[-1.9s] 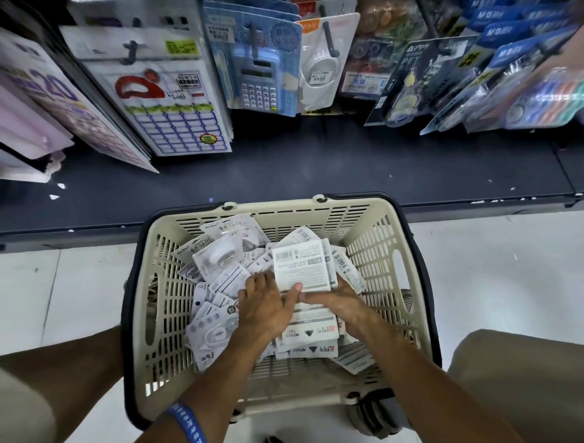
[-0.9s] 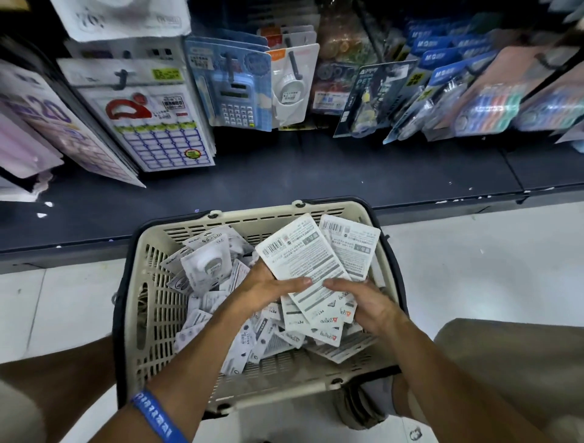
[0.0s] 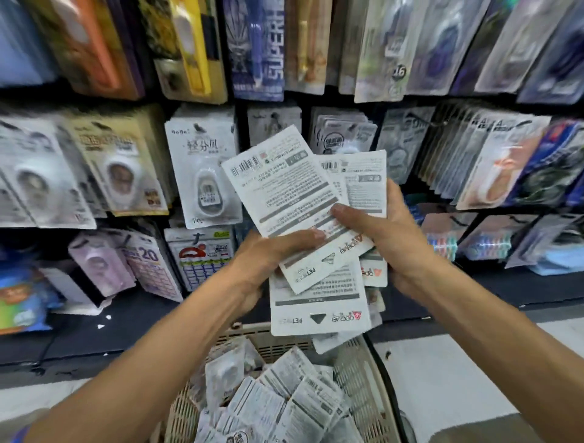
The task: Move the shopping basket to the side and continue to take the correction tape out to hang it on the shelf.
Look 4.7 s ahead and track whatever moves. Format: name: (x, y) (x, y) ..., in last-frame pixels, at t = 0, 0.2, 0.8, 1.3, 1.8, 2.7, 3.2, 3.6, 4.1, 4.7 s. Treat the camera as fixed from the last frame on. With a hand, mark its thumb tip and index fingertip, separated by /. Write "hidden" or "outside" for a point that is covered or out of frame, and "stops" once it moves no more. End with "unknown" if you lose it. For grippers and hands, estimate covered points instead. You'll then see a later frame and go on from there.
light blue correction tape pack: (297, 208) (284, 195) (266, 172) (287, 147) (260, 173) (438, 161) (444, 164) (470, 72) stops
purple 30m correction tape pack: (319, 297) (304, 291) (307, 269) (297, 268) (294, 287) (297, 219) (339, 193) (333, 205) (350, 172) (395, 171)
green correction tape pack: hidden hidden hidden hidden hidden (323, 141) (381, 127) (359, 140) (320, 248) (310, 203)
pink correction tape pack: hidden hidden hidden hidden hidden (303, 303) (325, 295) (342, 289) (346, 288) (332, 284)
left hand: (324, 243)/(319, 222) (320, 238)/(315, 220) (293, 237)/(294, 214) (297, 235)/(294, 217) (290, 245)/(291, 231) (297, 210)/(295, 193) (337, 207)/(330, 183) (337, 202)/(323, 184) (338, 198)/(327, 187) (318, 197)/(315, 190)
right hand: (334, 210)/(355, 180) (323, 190)/(323, 178) (318, 184)/(351, 165) (329, 191)/(316, 205) (317, 199)/(310, 215) (460, 137)/(460, 154) (454, 133)/(474, 143) (368, 139)/(363, 161) (355, 159)/(344, 157) (405, 164)/(398, 147)

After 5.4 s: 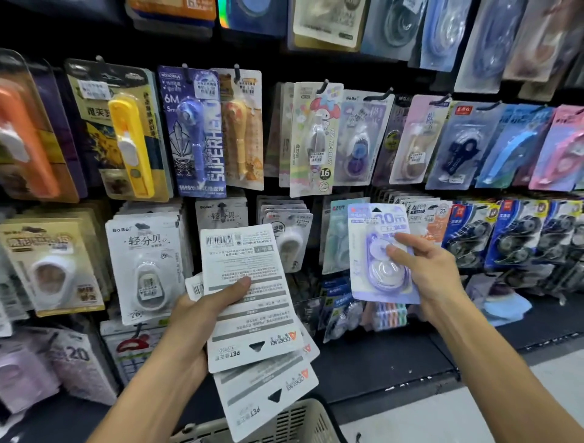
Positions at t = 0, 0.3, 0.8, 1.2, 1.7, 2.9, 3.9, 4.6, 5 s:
purple 30m correction tape pack: (383, 253) (383, 252) (350, 232) (350, 232) hidden hidden hidden hidden hidden
green correction tape pack: (251, 297) (259, 301) (285, 306) (321, 241) (366, 241) (346, 240) (346, 240) hidden hidden
pink correction tape pack: (265, 388) (270, 395) (274, 411) (254, 356) (257, 351) (280, 294) (360, 251) stops
second purple 30m correction tape pack: (309, 347) (312, 355) (321, 394) (309, 350) hidden (282, 387) (273, 285) (384, 244) (374, 254)
left hand: (252, 289)/(249, 275) (258, 294)/(256, 280) (287, 304)/(277, 285) (253, 288)/(250, 283) (246, 287)/(243, 284) (254, 270)/(269, 275) (266, 292)/(272, 273) (250, 294)/(273, 260) (230, 295)/(210, 243)
right hand: (382, 249)/(390, 237) (388, 245)/(389, 241) (301, 273)/(293, 272) (363, 237)/(327, 251) (383, 256)/(383, 238) (306, 279)/(299, 267) (366, 272)/(371, 281) (408, 274)/(406, 265) (407, 280)/(392, 261)

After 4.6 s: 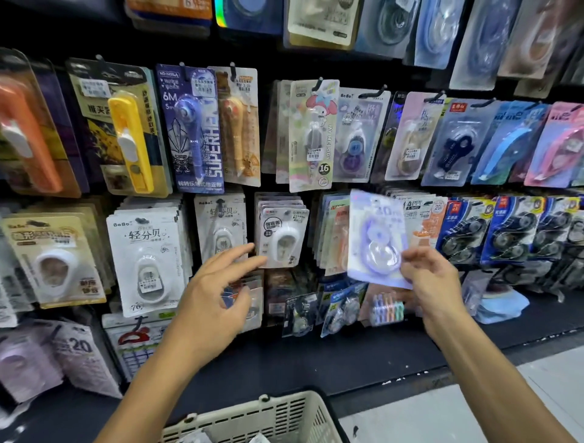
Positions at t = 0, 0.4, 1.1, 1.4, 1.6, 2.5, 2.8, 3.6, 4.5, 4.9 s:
second purple 30m correction tape pack: (379, 239) (370, 249) (351, 230) (332, 209) (331, 218) hidden hidden hidden (283, 218) (283, 218)
white correction tape pack with round logo: hidden hidden hidden hidden hidden hidden hidden hidden (247, 273) (280, 243)
white correction tape pack with round logo: hidden hidden hidden hidden hidden hidden hidden hidden (208, 278) (217, 266)
white correction tape pack with round logo: hidden hidden hidden hidden hidden outside outside outside (164, 284) (175, 276)
left hand: (247, 286)/(269, 253) (227, 288)/(208, 238) (204, 294)/(196, 242) (195, 301)/(195, 251) (194, 314)/(204, 268) outside outside outside (180, 295)/(190, 284) (192, 283)/(192, 271)
right hand: (402, 269)/(400, 260) (401, 274)/(386, 256) (348, 263)/(338, 230) (324, 243)/(320, 213) (322, 262)/(323, 234) outside outside outside (254, 254)/(248, 243) (296, 234)/(312, 218)

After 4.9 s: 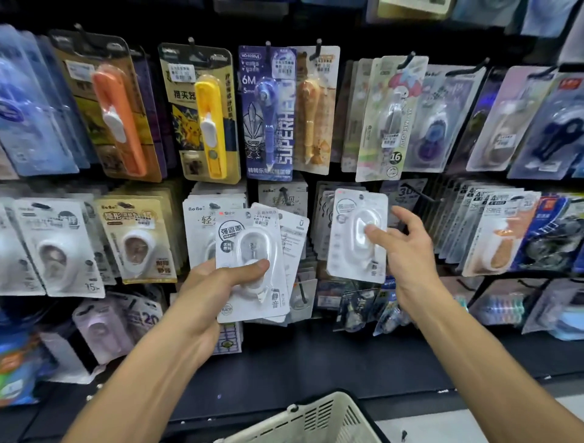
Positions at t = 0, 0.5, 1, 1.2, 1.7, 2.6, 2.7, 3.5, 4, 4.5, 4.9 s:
white correction tape pack with round logo: (358, 235) (350, 231) (354, 222) (354, 222) (354, 222) hidden hidden hidden hidden hidden hidden
white correction tape pack with round logo: (292, 256) (312, 257) (325, 249) (344, 241) (366, 239) hidden hidden hidden hidden hidden hidden
white correction tape pack with round logo: (252, 263) (271, 259) (288, 262) (275, 268) (272, 258) (365, 241) (363, 240) (332, 213) (325, 203) hidden hidden
left hand: (270, 271)/(265, 259) (287, 274)/(283, 259) (297, 269)/(306, 262) (277, 260)/(279, 251) (275, 253)/(275, 246) (288, 276)/(281, 260) (287, 278)/(278, 259) (261, 269)/(247, 227) (257, 276)/(251, 236) outside outside
right hand: (367, 226)/(384, 210) (347, 231)/(356, 221) (323, 254)/(303, 246) (340, 236)/(349, 230) (356, 227)/(384, 220) (369, 237)/(380, 221) (368, 236)/(376, 225) (347, 249)/(345, 215) (331, 257)/(332, 228) outside outside

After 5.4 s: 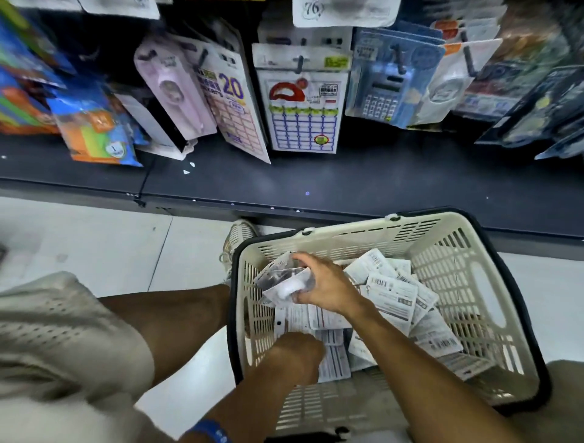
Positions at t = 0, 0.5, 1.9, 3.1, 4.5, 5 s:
white BoBo correction tape pack: (290, 286) (277, 293) (396, 236) (453, 262) outside outside
white BoBo correction tape pack: hidden hidden hidden (365, 269) outside outside
white BoBo correction tape pack: hidden hidden hidden hidden (329, 8) (391, 30)
white correction tape pack with round logo: hidden hidden (287, 276) (322, 244) hidden hidden
left hand: (307, 366)/(309, 357) (301, 364)/(304, 357) (313, 321)/(303, 292) (344, 262)/(337, 245) outside unknown
right hand: (291, 304)/(290, 257) (280, 305)/(270, 246) (407, 251)/(409, 225) (463, 260)/(438, 233) unknown

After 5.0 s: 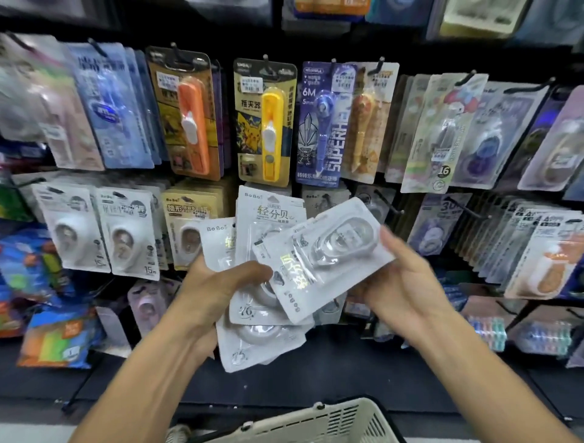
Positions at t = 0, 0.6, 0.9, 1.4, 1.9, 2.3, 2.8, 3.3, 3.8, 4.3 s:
white BoBo correction tape pack: (327, 257) (361, 245) (341, 251) (308, 210) hidden hidden hidden hidden hidden hidden
white BoBo correction tape pack: (258, 256) (250, 245) (272, 250) (337, 249) (332, 234) hidden hidden hidden hidden hidden
white BoBo correction tape pack: (255, 336) (239, 317) (260, 323) (277, 302) (273, 293) (340, 254) (330, 268) (329, 239) stops
white correction tape pack with round logo: hidden hidden hidden (331, 332) (280, 365) (267, 290) (260, 282) (273, 280) (406, 251) (379, 219)
left hand: (277, 290)/(265, 250) (249, 262)/(242, 234) (267, 270)/(258, 238) (293, 280)/(282, 254) (294, 266)/(264, 244) (271, 257)/(262, 241) (257, 246)/(252, 236) (273, 244)/(267, 235) (301, 261)/(288, 222) (296, 266)/(287, 227)
right hand: (372, 233)/(354, 229) (396, 265)/(398, 271) (363, 277)/(368, 296) (342, 254)/(343, 248) (321, 271)/(335, 258) (340, 258)/(344, 259) (344, 268)/(343, 261) (325, 275)/(339, 257) (413, 264)/(408, 257) (407, 286)/(422, 268)

